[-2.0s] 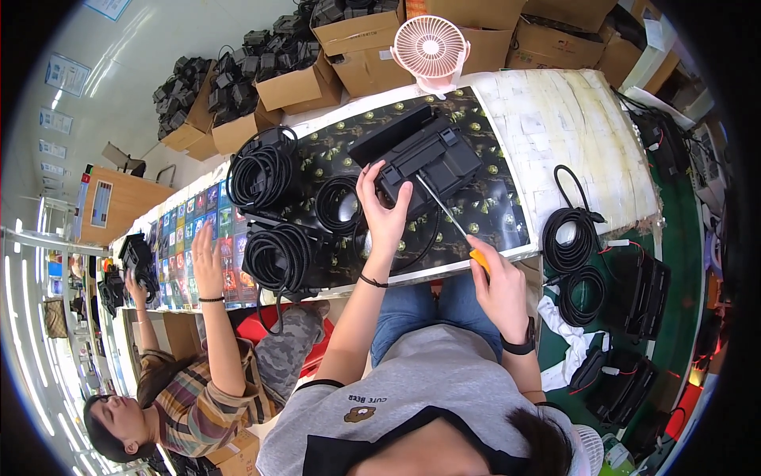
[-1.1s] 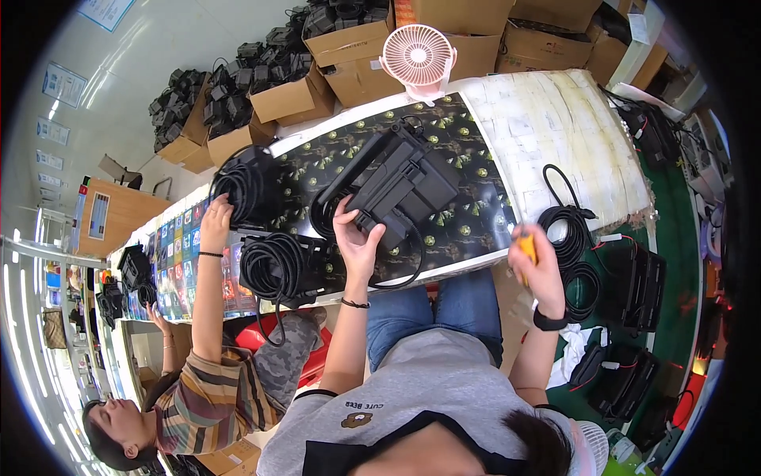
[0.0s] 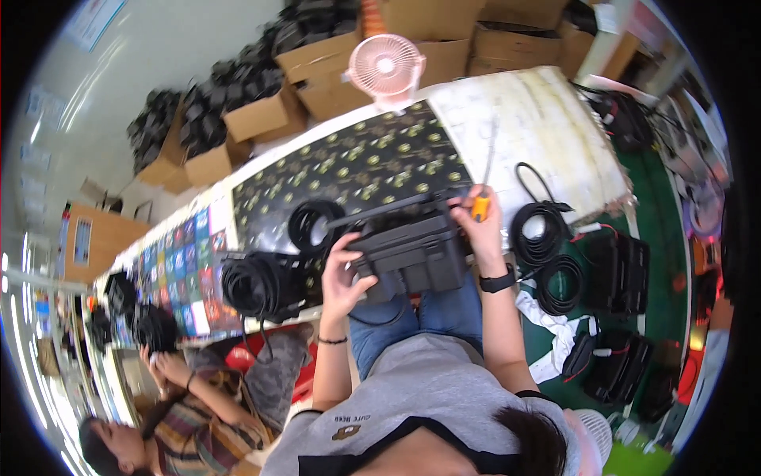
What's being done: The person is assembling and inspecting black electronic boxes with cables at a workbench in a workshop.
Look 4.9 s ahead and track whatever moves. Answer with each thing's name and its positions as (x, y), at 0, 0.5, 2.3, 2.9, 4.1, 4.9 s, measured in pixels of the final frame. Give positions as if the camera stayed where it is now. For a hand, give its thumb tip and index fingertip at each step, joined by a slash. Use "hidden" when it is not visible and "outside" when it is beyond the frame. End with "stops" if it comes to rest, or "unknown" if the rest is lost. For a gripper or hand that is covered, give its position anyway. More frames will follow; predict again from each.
black plastic case with lid: (405, 249) (408, 253) (277, 174) (266, 180) stops
orange-handled screwdriver: (482, 199) (491, 200) (455, 202) (398, 218) stops
black case with red wires: (625, 119) (625, 119) (625, 119) (625, 119) (652, 170) (475, 160)
left hand: (377, 280)/(357, 255) (377, 284)/(359, 257) (289, 185)/(258, 199) (466, 277)/(472, 235) (453, 266)/(475, 240) (441, 296)/(455, 279)
right hand: (450, 210)/(470, 194) (454, 215)/(477, 200) (449, 214)/(454, 191) (609, 94)/(616, 85) (670, 156)/(672, 169) (473, 226)/(482, 207)

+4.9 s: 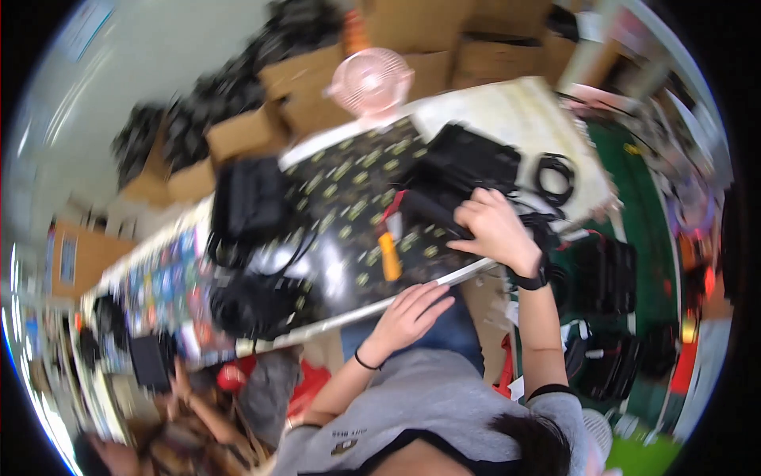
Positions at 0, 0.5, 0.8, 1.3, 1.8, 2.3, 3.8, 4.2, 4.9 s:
black case with red wires: (461, 176) (442, 187) stops
black case with coiled ribbed cable: (256, 306) (256, 306) (252, 301) (275, 307) (267, 311) (299, 295) (306, 309) (331, 329) (422, 337)
left hand: (432, 312)/(446, 296) (231, 335)/(207, 336) (226, 316)/(212, 304) (281, 338)/(225, 327) (257, 339)/(224, 341) (317, 363)/(286, 342) (286, 306)/(262, 273) (314, 349)/(274, 326) (390, 329)/(376, 296)
right hand: (462, 242)/(470, 223) (357, 295)/(350, 278) (315, 313)/(304, 278) (323, 307)/(322, 281) (309, 329)/(314, 285) (329, 287)/(323, 277) (418, 350)/(415, 327) (362, 362)/(378, 302) (411, 415)/(472, 369)

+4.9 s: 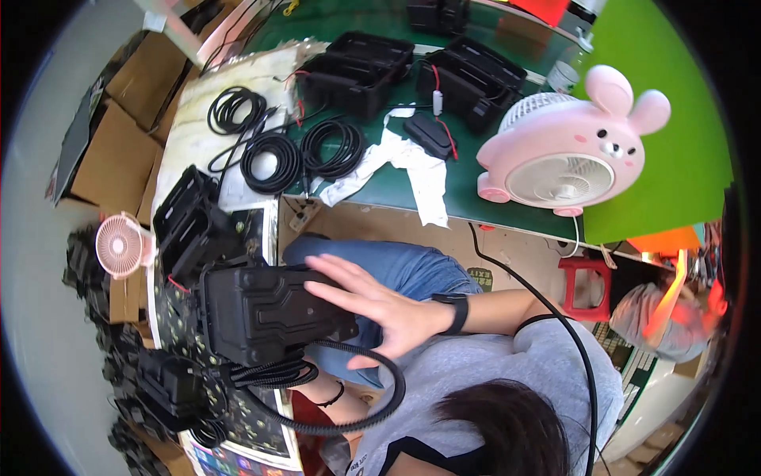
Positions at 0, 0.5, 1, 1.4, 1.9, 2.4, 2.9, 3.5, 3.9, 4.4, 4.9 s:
black case with coiled ribbed cable: (276, 318) (253, 235) (234, 225) (227, 197) (384, 169) (636, 216) hidden (640, 317) (618, 314) (616, 307) (615, 306)
left hand: (281, 339)/(250, 336) (224, 301)/(217, 283) (225, 267)/(194, 268) (233, 252)/(132, 266) (451, 350)/(259, 217) (404, 283)/(386, 269) (366, 239)/(362, 240) (359, 238)/(353, 241) (355, 238)/(348, 240) stops
right hand: (353, 371)/(307, 284) (516, 319)/(502, 310) (382, 333)/(364, 101) (322, 305)/(363, 81) (502, 197)/(519, 100) (657, 274)/(646, 260) unknown

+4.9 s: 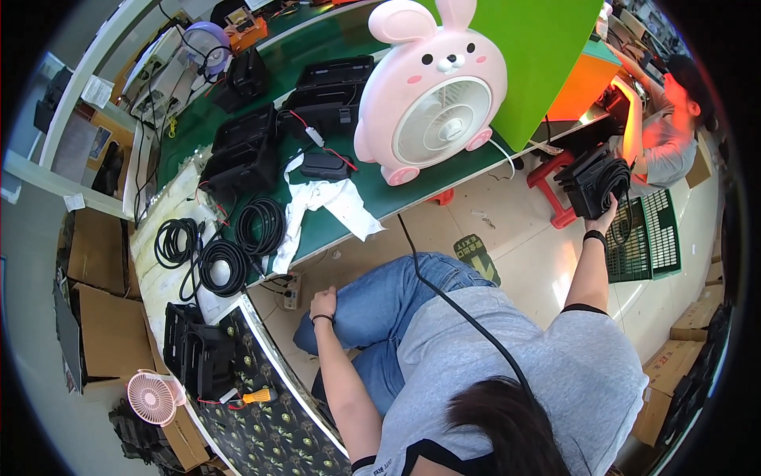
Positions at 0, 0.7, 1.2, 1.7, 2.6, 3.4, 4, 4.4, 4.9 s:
black case with coiled ribbed cable: (593, 181) (593, 170) (592, 169) (585, 164) (616, 164) hidden hidden hidden hidden
left hand: (332, 285)/(331, 290) (332, 284)/(330, 290) (332, 285)/(330, 290) (331, 286)/(330, 291) (329, 287)/(327, 292) (333, 286)/(336, 293) (355, 349)/(359, 344) (368, 367)/(370, 361) (342, 384)/(336, 381)
right hand: (610, 192)/(604, 185) (608, 177)/(601, 172) (606, 174)/(597, 169) (598, 169)/(590, 164) (652, 164)/(660, 160) (575, 174)/(571, 171) (355, 180)/(346, 190) (366, 173)/(347, 192) (137, 153)/(138, 140)

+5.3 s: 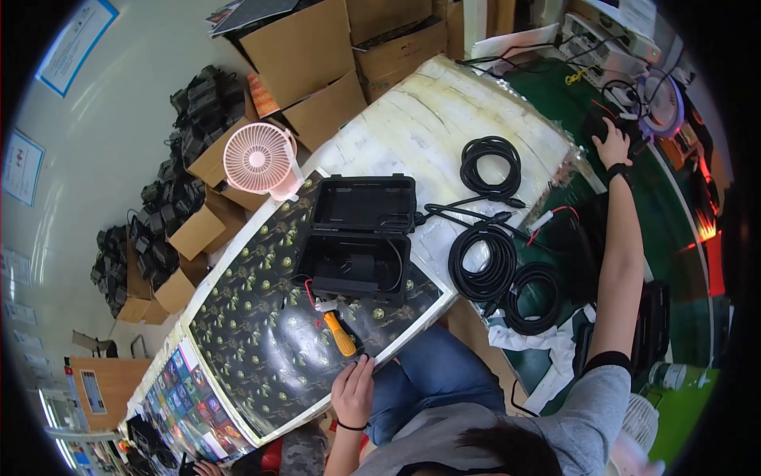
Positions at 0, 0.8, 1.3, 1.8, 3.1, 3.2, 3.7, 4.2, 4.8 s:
orange-handled screwdriver: (329, 318) (329, 318) (327, 328) (366, 353) (374, 251) (412, 209) (476, 162) (436, 167) (352, 255)
black case with red wires: (357, 238) (357, 238) (357, 238) (357, 238) (338, 301) (331, 299) (334, 313) (324, 332) (300, 345)
black case with red wires: (611, 129) (524, 109) (496, 132) stops
small coiled black cable: (490, 168) (490, 168) (490, 168) (490, 168) (490, 168) (490, 168) (474, 166) (475, 187) (314, 304)
left hand: (367, 377)/(371, 360) (370, 370)/(369, 363) (356, 346)/(344, 335) (359, 388)/(339, 378) (323, 382)/(314, 365) (327, 371)/(317, 357) (353, 372)/(338, 366) (349, 387)/(332, 381) (314, 401)/(289, 393)
right hand: (597, 138)/(605, 117) (553, 117)/(556, 115) (414, 227)/(409, 220) (364, 357)/(361, 361) (359, 262)/(372, 246) (398, 218)/(415, 201) (459, 177)/(477, 172) (443, 176)/(445, 160) (346, 270)/(361, 266)

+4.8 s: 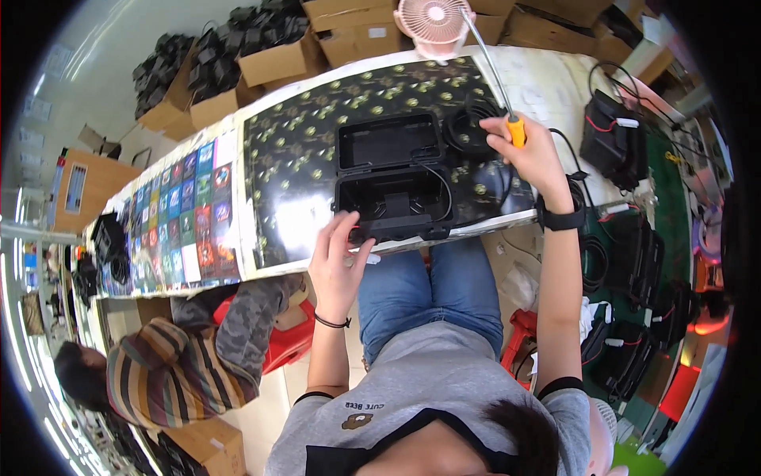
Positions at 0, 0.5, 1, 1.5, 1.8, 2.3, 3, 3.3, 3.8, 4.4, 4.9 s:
orange-handled screwdriver: (514, 121) (446, 132) (468, 157) (468, 152) (468, 153) (474, 164) (488, 155) (492, 158) (501, 133) (470, 148) (476, 140)
black case with red wires: (392, 176) (386, 186) (381, 190) (381, 185) (380, 185) (376, 189) (381, 187) (382, 186) (390, 170) (392, 175) (394, 175)
left hand: (370, 242)/(355, 216) (329, 269)/(321, 241) (378, 232)/(357, 223) (414, 261)/(450, 235) (417, 256)/(443, 230) (421, 263)/(429, 243) (346, 265)/(341, 250) (340, 260)/(349, 240) (347, 237)/(351, 218) (367, 215)/(341, 193) (375, 218)/(347, 175)
right hand: (496, 131)/(511, 135) (421, 146)/(442, 148) (426, 153)/(452, 162) (427, 154)/(452, 161) (423, 157)/(451, 160) (423, 165)/(454, 169) (436, 150)/(468, 160) (439, 152)/(472, 161) (460, 130)/(482, 140) (439, 160)/(444, 139) (441, 151)/(449, 139)

